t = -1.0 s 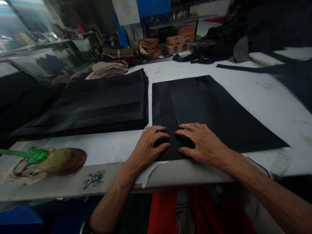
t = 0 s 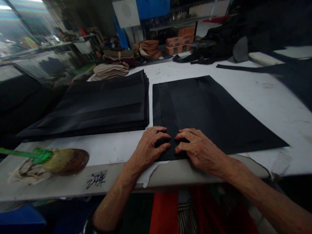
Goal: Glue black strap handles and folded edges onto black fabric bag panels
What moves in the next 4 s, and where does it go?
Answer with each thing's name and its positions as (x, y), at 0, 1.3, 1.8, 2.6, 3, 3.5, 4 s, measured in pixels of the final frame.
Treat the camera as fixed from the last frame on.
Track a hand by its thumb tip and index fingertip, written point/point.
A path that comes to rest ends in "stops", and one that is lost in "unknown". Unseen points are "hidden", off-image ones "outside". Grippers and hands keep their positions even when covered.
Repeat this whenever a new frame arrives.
black fabric bag panel: (207, 116) (194, 116) (193, 111) (210, 115) stops
left hand: (169, 145)/(171, 138) (157, 138)/(157, 138) (194, 158)/(208, 148) (233, 141)/(239, 136) (237, 141)/(243, 136) (241, 141)/(246, 135) (241, 140)/(247, 135)
right hand: (189, 146)/(176, 154) (264, 124)/(247, 123) (241, 123)/(223, 125) (274, 118)/(258, 119) (286, 122)/(269, 124) (283, 122)/(268, 124) (276, 132)/(261, 139)

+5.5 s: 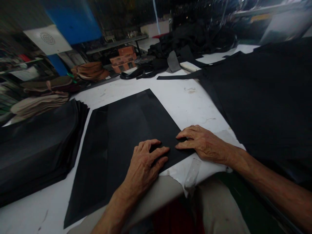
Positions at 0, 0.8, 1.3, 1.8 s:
right hand: (189, 142)/(176, 149) (188, 143)/(176, 150) (192, 142)/(181, 147) (194, 138)/(183, 137)

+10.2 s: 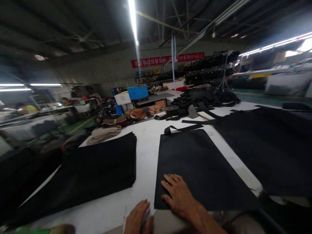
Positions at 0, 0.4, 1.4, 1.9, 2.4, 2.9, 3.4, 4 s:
glue bottle with green nozzle: (58, 230) (58, 230) outside outside outside (217, 224) (209, 217) (201, 209)
black fabric bag panel: (197, 169) (188, 164) (183, 162) stops
left hand: (149, 217)/(148, 204) outside outside outside outside/(113, 230) (156, 204)/(160, 197) (168, 194)/(168, 183) (168, 194)/(168, 183)
right hand: (162, 197)/(160, 184) (160, 197)/(155, 192) (170, 203)/(164, 192) (175, 185)/(171, 183) (171, 232)/(163, 210) (225, 228)/(213, 208) unknown

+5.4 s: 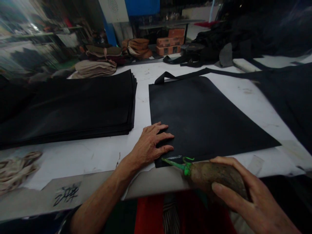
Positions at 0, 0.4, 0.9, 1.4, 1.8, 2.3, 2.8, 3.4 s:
glue bottle with green nozzle: (214, 180) (266, 185) outside outside outside outside outside outside
black fabric bag panel: (202, 118) (202, 118) (202, 118) (199, 119) (202, 117) (190, 119) (186, 120) (186, 120)
left hand: (172, 149)/(174, 137) (171, 147)/(173, 137) (191, 152)/(195, 143) (222, 161)/(232, 147) (248, 145)/(259, 135) (220, 147)/(227, 138) (223, 147)/(231, 140) (221, 148)/(230, 140)
right hand: (216, 182)/(212, 165) (274, 173)/(250, 162) outside outside outside outside outside outside/(310, 174)

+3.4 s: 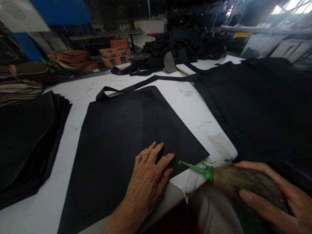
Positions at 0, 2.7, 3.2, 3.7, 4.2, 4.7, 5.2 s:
glue bottle with green nozzle: (244, 189) hidden outside stops
black fabric bag panel: (128, 144) (127, 145) (127, 145) (130, 142) (131, 142) (130, 141) (133, 140)
right hand: (240, 188)/(234, 170) (166, 148)/(160, 139) (176, 145)/(169, 135) (178, 145)/(171, 135) (178, 144)/(172, 134) (178, 142)/(172, 134) (189, 153)/(181, 140)

